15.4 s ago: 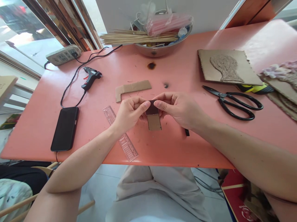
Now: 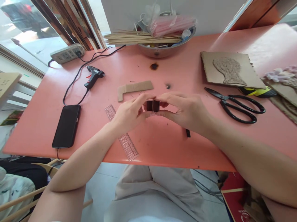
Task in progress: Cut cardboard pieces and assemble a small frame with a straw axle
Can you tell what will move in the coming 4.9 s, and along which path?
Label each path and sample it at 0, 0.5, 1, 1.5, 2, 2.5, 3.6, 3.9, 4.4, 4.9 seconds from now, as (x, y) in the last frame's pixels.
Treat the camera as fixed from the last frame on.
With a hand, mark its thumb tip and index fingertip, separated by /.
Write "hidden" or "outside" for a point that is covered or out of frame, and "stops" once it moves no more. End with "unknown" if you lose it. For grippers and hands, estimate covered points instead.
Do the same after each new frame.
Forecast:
rectangular cardboard strip: (152, 105) (152, 105) (152, 105) (151, 105) (152, 105) (152, 105) (152, 105) (155, 105) (159, 98) (156, 103)
left hand: (151, 111)/(153, 99) (147, 109)/(151, 101) (144, 109)/(146, 100) (144, 109)/(146, 99) (144, 109)/(146, 100) (145, 109)/(145, 100) (144, 107)/(147, 94) (150, 107)/(156, 98) (151, 108)/(154, 101) (160, 108)/(146, 107)
right hand: (155, 109)/(151, 105) (158, 111)/(153, 103) (156, 109)/(153, 102) (156, 108)/(154, 102) (156, 109)/(152, 101) (156, 109)/(154, 102) (154, 108)/(156, 102) (154, 108)/(150, 112) (157, 102)/(156, 94) (153, 109)/(143, 102)

